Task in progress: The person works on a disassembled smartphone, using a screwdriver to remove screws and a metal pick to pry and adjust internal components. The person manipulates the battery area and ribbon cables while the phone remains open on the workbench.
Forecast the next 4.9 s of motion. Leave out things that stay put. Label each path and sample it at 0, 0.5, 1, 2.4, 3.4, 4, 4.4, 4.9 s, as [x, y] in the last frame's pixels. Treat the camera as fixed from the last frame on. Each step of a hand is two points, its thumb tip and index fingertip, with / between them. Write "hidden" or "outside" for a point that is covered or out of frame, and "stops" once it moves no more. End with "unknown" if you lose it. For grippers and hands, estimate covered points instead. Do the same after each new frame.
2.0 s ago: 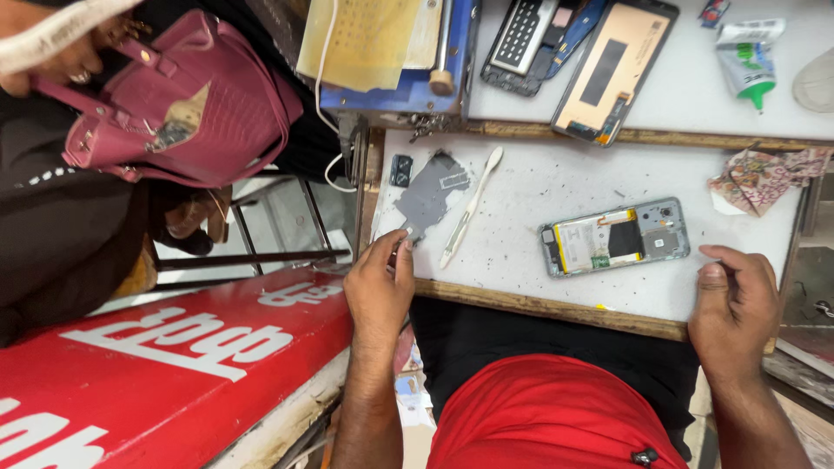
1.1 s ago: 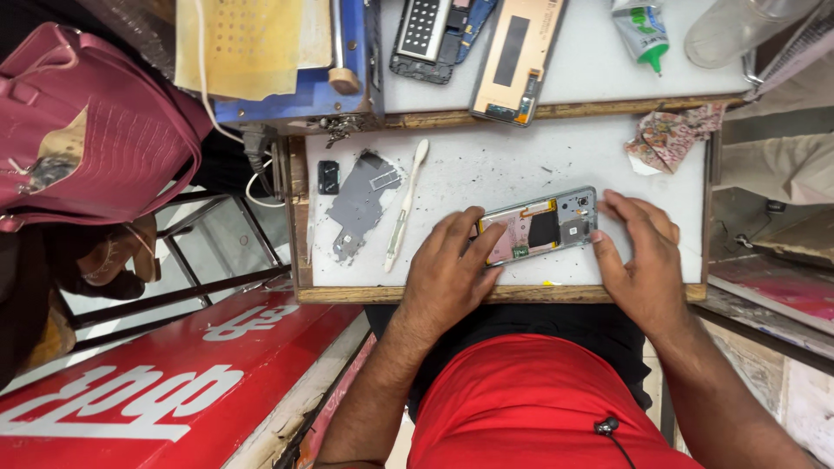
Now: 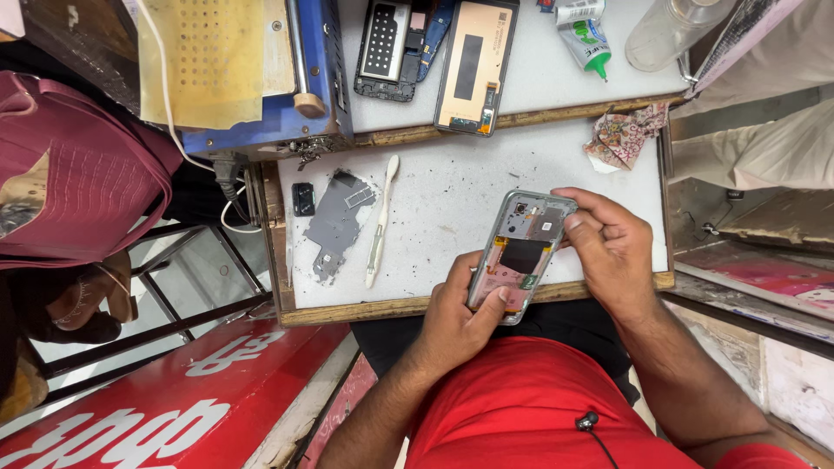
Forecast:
opened grey-green smartphone with exposed battery: [520, 257] [519, 257] [518, 256] [525, 259] [488, 241] [507, 272] [507, 287] [499, 283]
left hand: [503, 291]/[496, 256] [498, 290]/[491, 255] [495, 288]/[488, 254] [507, 291]/[498, 252] [475, 273]/[462, 242] [484, 302]/[484, 264] [476, 317]/[482, 274] [468, 310]/[477, 262]
right hand: [570, 218]/[557, 192] [568, 209]/[559, 195] [572, 210]/[558, 197] [576, 191]/[556, 200] [562, 215]/[566, 220] [562, 226]/[544, 197] [546, 235]/[538, 225] [550, 244]/[533, 228]

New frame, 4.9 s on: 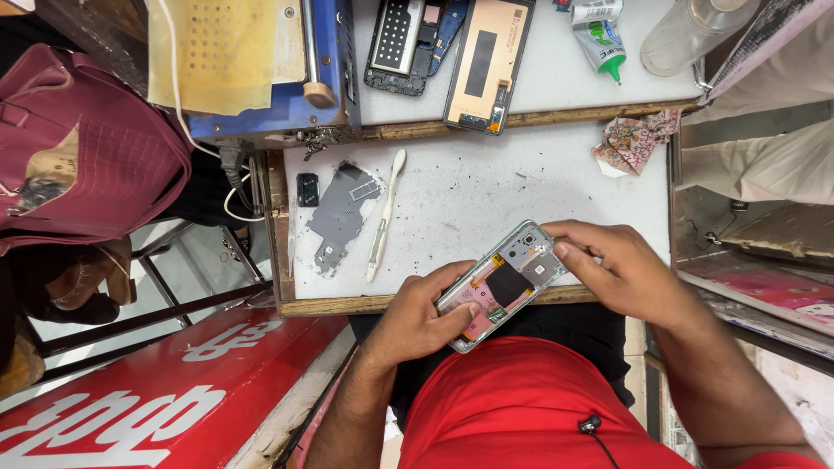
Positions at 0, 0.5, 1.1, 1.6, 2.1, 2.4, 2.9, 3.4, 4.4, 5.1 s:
opened grey-green smartphone with exposed battery: [500, 285] [504, 284] [546, 237] [563, 236] [528, 224] [490, 214] [455, 230] [470, 237] [503, 263] [507, 262]
left hand: [471, 311]/[481, 263] [475, 306]/[482, 261] [490, 272]/[505, 250] [498, 283]/[508, 252] [505, 270]/[505, 246] [483, 265]/[478, 249] [495, 268]/[496, 252] [502, 281]/[506, 266] [512, 316]/[518, 294] [513, 305]/[515, 290]
right hand: [556, 249]/[539, 232] [559, 240]/[542, 227] [554, 243]/[517, 225] [566, 243]/[537, 206] [569, 223]/[533, 192] [540, 284]/[529, 221] [530, 274]/[515, 241] [533, 268]/[523, 263] [535, 242]/[519, 230] [537, 245]/[528, 228]

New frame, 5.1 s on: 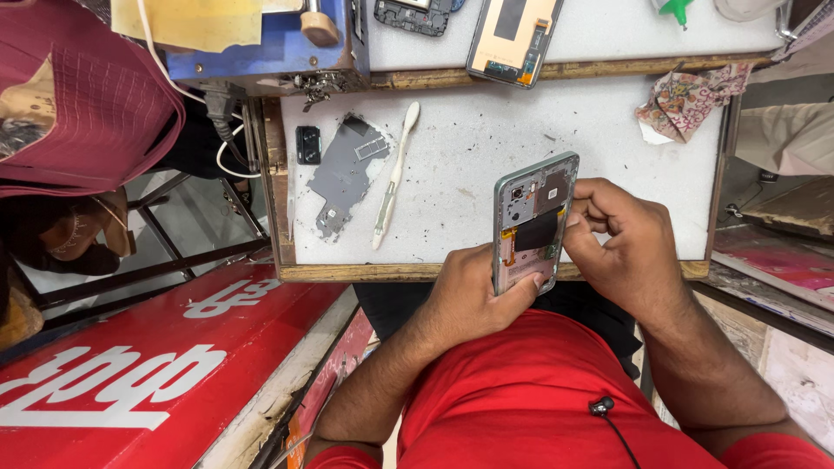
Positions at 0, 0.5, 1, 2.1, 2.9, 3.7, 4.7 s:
opened grey-green smartphone with exposed battery: [533, 232] [533, 230] [532, 226] [531, 216] [529, 210] [538, 227] [535, 220]
left hand: [535, 280]/[539, 263] [536, 280]/[540, 262] [535, 279]/[534, 257] [531, 267]/[526, 237] [529, 259]/[517, 223] [528, 268]/[515, 238] [528, 271]/[515, 237]
right hand: [569, 215]/[561, 195] [577, 214]/[561, 198] [571, 204]/[562, 194] [574, 211]/[567, 188] [566, 244]/[559, 189] [563, 246]/[553, 236] [575, 210]/[565, 199]

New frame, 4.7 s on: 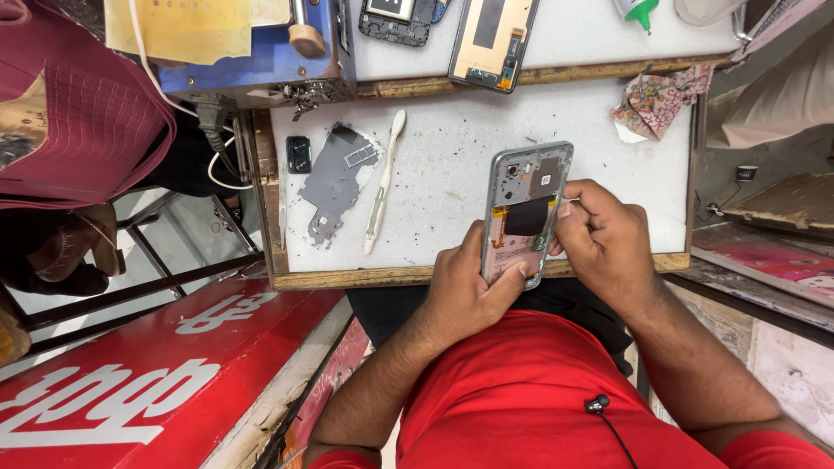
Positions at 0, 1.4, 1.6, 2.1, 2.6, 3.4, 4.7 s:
opened grey-green smartphone with exposed battery: [524, 219] [528, 216] [532, 216] [531, 215] [525, 212] [512, 209] [508, 201]
left hand: [519, 269]/[505, 237] [522, 262]/[506, 234] [525, 262]/[509, 236] [526, 262]/[510, 232] [524, 259]/[508, 228] [513, 260]/[508, 213] [517, 250]/[499, 219]
right hand: [562, 208]/[552, 198] [565, 212]/[549, 208] [570, 193]/[560, 211] [567, 191]/[562, 209] [564, 191]/[560, 204] [557, 255]/[536, 195] [545, 238]/[540, 192]

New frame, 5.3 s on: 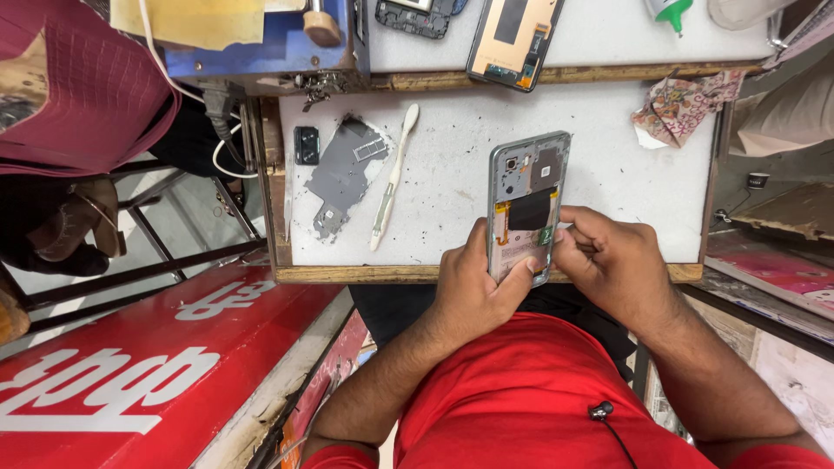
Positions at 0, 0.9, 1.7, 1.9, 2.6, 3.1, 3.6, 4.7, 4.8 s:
opened grey-green smartphone with exposed battery: [526, 212] [527, 212] [537, 217] [531, 216] [527, 214] [532, 213] [542, 200] [523, 212] [530, 216]
right hand: [556, 239]/[550, 212] [559, 235]/[553, 218] [563, 231]/[562, 201] [565, 224]/[558, 200] [561, 232]/[558, 197] [563, 221]/[557, 199] [554, 203]/[564, 203] [560, 225]/[534, 205] [562, 220]/[538, 208]

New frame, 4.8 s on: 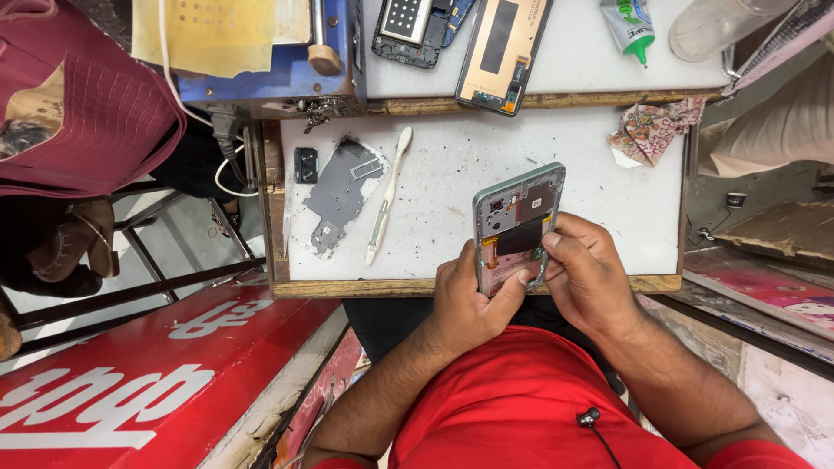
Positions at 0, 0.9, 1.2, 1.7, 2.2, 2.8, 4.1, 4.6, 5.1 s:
opened grey-green smartphone with exposed battery: [517, 234] [522, 233] [526, 236] [518, 226] [528, 234] [516, 231] [530, 237] [528, 234] [533, 226]
left hand: [522, 274]/[508, 242] [518, 274]/[496, 255] [521, 279]/[503, 257] [518, 273]/[506, 243] [520, 276]/[502, 252] [517, 279]/[511, 234] [523, 281]/[506, 259] [518, 276]/[502, 255] [518, 268]/[510, 252]
right hand: [548, 238]/[525, 227] [550, 243]/[546, 238] [554, 229]/[544, 234] [553, 241]/[540, 219] [559, 224]/[553, 222] [549, 239]/[531, 210] [562, 228]/[562, 198] [555, 227]/[554, 212] [557, 221]/[564, 222]

